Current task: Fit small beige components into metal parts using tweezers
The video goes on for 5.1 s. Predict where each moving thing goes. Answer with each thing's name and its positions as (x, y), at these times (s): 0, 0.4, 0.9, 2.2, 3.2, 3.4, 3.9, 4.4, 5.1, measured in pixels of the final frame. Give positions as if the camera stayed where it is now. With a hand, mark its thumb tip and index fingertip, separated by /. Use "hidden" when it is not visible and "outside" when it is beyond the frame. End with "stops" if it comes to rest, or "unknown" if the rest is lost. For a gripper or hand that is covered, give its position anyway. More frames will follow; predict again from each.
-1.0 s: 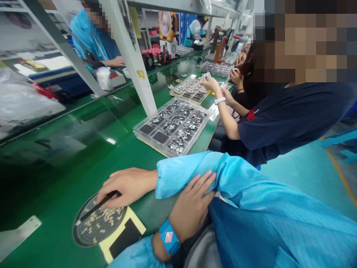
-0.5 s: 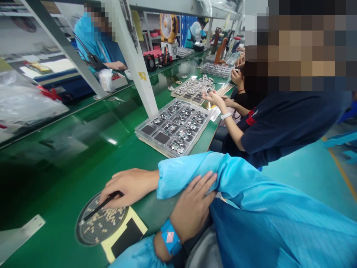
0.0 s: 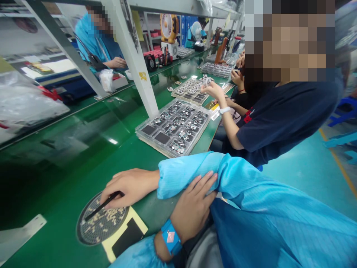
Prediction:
black tweezers: (103, 205) (103, 205) (102, 206) (99, 205) (123, 166) (128, 166) (131, 163) (124, 167) (125, 161)
left hand: (211, 205)/(219, 193) (211, 205)/(219, 193) (211, 205)/(219, 194) (211, 206)/(219, 194) (71, 192)/(84, 180) (50, 211)/(52, 199) (85, 196)/(81, 193) (75, 200)/(75, 198) (78, 193)/(72, 197)
right hand: (103, 207)/(100, 206) (104, 207)/(102, 206) (104, 207)/(101, 205) (102, 207)/(100, 206) (121, 170)/(122, 171) (128, 170)/(129, 171) (132, 165)/(132, 166) (126, 169)/(126, 169) (127, 163)/(129, 165)

